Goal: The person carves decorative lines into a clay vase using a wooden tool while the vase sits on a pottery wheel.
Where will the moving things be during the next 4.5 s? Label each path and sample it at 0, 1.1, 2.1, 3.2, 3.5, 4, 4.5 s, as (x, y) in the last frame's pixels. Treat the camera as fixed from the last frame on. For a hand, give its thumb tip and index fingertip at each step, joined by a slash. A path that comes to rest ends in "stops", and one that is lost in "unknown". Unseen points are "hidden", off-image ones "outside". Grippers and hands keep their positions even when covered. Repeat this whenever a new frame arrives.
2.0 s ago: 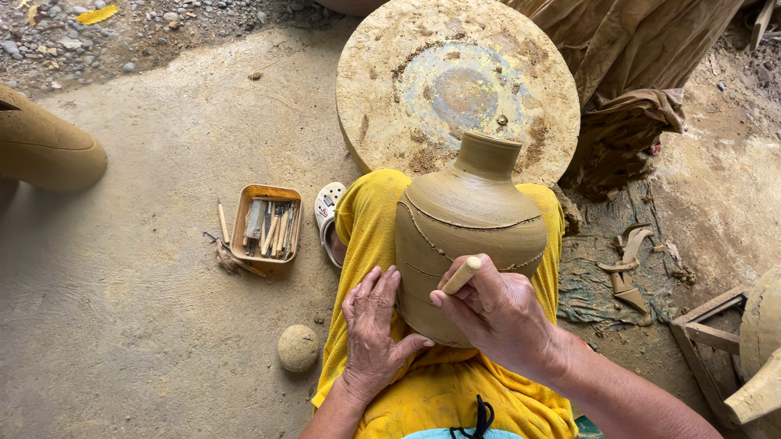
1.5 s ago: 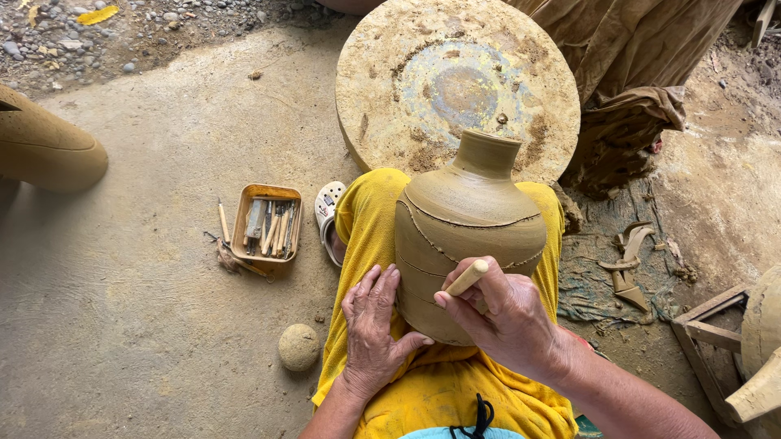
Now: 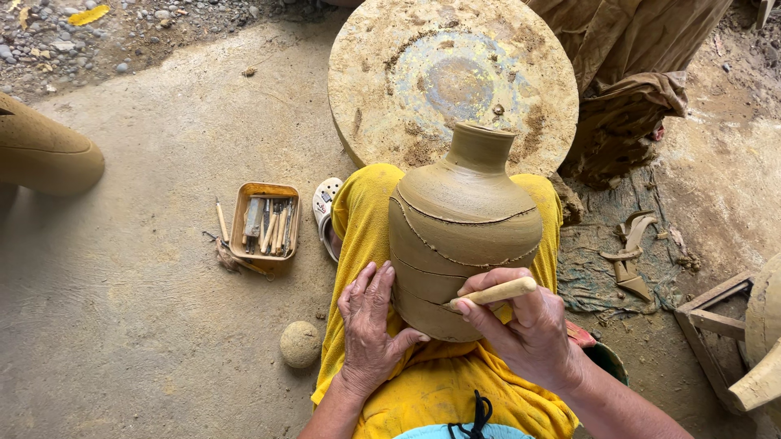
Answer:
wooden-handled carving tool: (491, 295) (516, 309) (527, 313) (532, 301) (533, 300) (537, 304) (512, 398)
left hand: (433, 337)/(388, 268) (431, 338)/(387, 268) (429, 338)/(385, 269) (425, 342)/(383, 272) (425, 343)/(382, 271) (425, 345)/(381, 272) (455, 395)/(445, 363)
right hand: (463, 302)/(483, 283) (491, 316)/(508, 295) (504, 319)/(522, 299) (514, 312)/(527, 291) (519, 310)/(530, 289) (526, 314)/(538, 293) (479, 404)/(501, 386)

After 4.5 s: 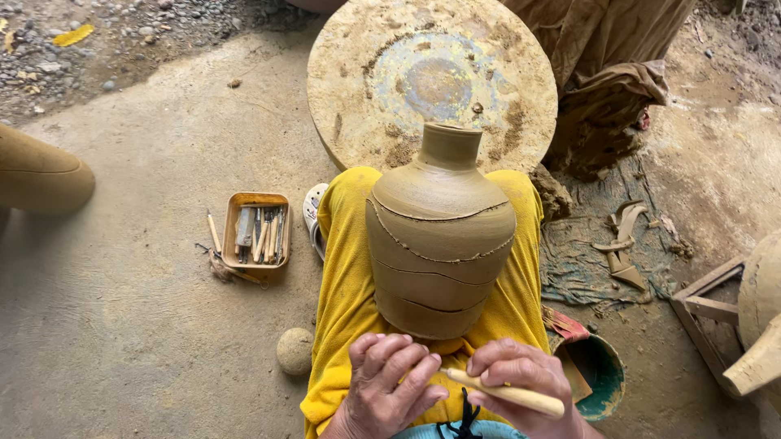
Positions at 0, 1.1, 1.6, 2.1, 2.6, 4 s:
clay vase with carved wavy lines: (439, 232) (442, 240) (442, 236) (441, 236) (442, 238) (436, 250)
wooden-handled carving tool: (500, 390) (513, 317) (456, 304) (475, 317) (502, 321) (550, 239)
left hand: (445, 391)/(433, 360) (426, 344)/(372, 283) (428, 344)/(371, 281) (428, 346)/(370, 283) (429, 346)/(373, 282) (357, 314)/(356, 247)
right hand: (469, 398)/(488, 378) (489, 323)/(495, 309) (428, 307)/(441, 296) (448, 318)/(458, 310) (478, 324)/(482, 317) (545, 245)/(546, 210)

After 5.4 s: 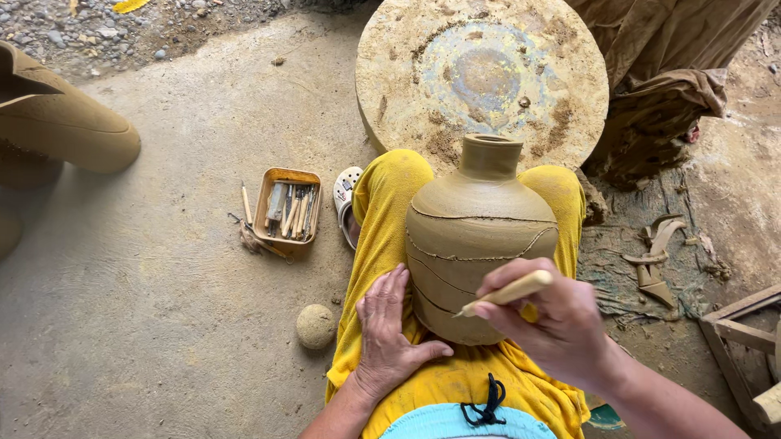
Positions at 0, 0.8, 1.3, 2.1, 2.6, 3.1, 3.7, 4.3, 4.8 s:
wooden-handled carving tool: (503, 294) (451, 279) (442, 283) (447, 280) (450, 276) (453, 273) (472, 277) (485, 281) (497, 281)
left hand: (453, 357)/(401, 273) (446, 335)/(403, 269) (446, 335)/(403, 270) (445, 336)/(404, 270) (444, 334)/(403, 269) (441, 333)/(401, 268) stops
right hand: (484, 307)/(491, 284) (435, 298)/(453, 279) (428, 301)/(451, 287) (432, 299)/(459, 285) (434, 292)/(460, 281) (435, 293)/(465, 280) (450, 293)/(471, 280) (462, 293)/(481, 279) (472, 294)/(490, 277)

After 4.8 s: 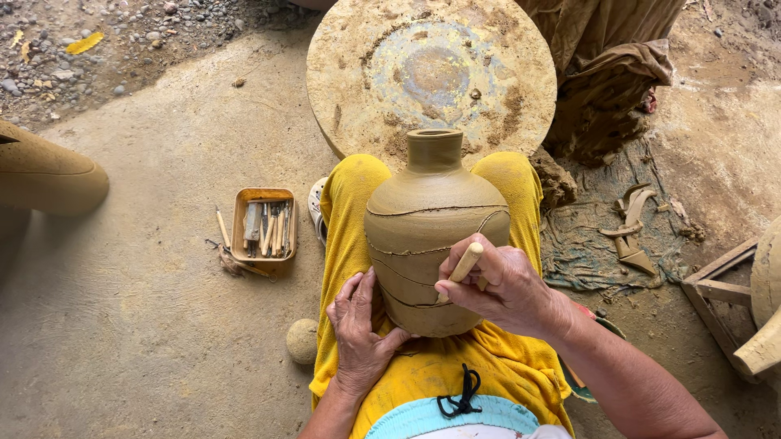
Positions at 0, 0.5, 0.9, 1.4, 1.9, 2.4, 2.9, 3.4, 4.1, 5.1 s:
wooden-handled carving tool: (460, 271) (469, 272) (471, 272) (478, 269) (485, 270) (498, 269) (551, 262) (520, 290) (505, 313) (493, 317)
left hand: (420, 334)/(370, 271) (415, 333)/(370, 272) (416, 335)/(369, 272) (415, 335)/(369, 272) (414, 336)/(369, 274) (412, 336)/(369, 276) (432, 358)/(380, 293) (399, 329)/(400, 313) (383, 318)/(380, 302) (384, 320)/(380, 303)
right hand: (438, 287)/(453, 268) (449, 284)/(462, 268) (450, 286)/(464, 270) (456, 281)/(470, 268) (465, 283)/(479, 269) (480, 280)/(492, 265) (543, 268)/(550, 253) (512, 297)/(521, 280) (494, 316)/(505, 301) (477, 322)/(487, 306)

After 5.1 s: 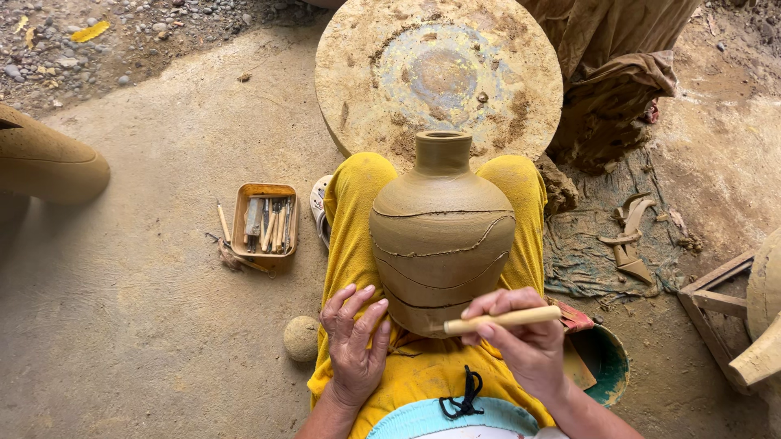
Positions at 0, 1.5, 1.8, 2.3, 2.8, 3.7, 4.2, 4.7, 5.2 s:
clay vase with carved wavy lines: (442, 233) (451, 225) (454, 220) (456, 220) (462, 217) (471, 212) stops
wooden-handled carving tool: (498, 321) (547, 205) (552, 199) (649, 214) (592, 238) (454, 246) (447, 249) stops
left hand: (388, 320)/(385, 303) (358, 254)/(369, 196) (375, 266)/(346, 207) (423, 304)/(372, 259) (468, 330)/(475, 302) (438, 303)/(398, 252) stops
right hand: (482, 325)/(492, 309) (538, 196)/(541, 170) (540, 198)/(545, 166) (657, 222)/(621, 193) (558, 252)/(563, 233) (435, 269)/(444, 243) (431, 272)/(445, 256) (432, 276)/(451, 262) (431, 269)/(452, 262)

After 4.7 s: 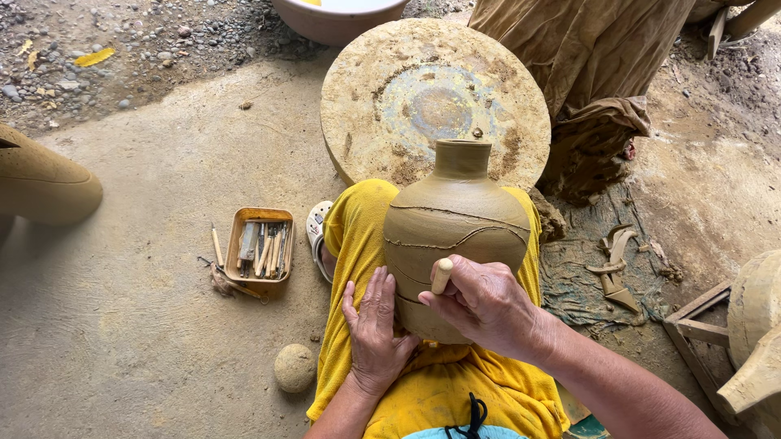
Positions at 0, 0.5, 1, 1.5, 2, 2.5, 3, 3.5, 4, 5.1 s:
clay vase with carved wavy lines: (456, 241) (457, 241) (456, 240) (454, 240) (453, 242) (450, 243) (448, 244) (445, 245) (443, 245) (439, 247)
wooden-handled carving tool: (441, 278) (438, 274) (446, 274) (460, 277) (473, 284) (485, 286) (492, 288) (500, 291) (505, 292) (520, 301)
right hand: (423, 297)/(440, 284) (421, 291)/(442, 284) (428, 289)/(446, 278) (437, 291)/(456, 280) (449, 292)/(465, 282) (457, 296)/(477, 285) (462, 295)/(483, 291) (467, 295)/(490, 292) (472, 296)/(490, 295) (493, 303)/(509, 301)

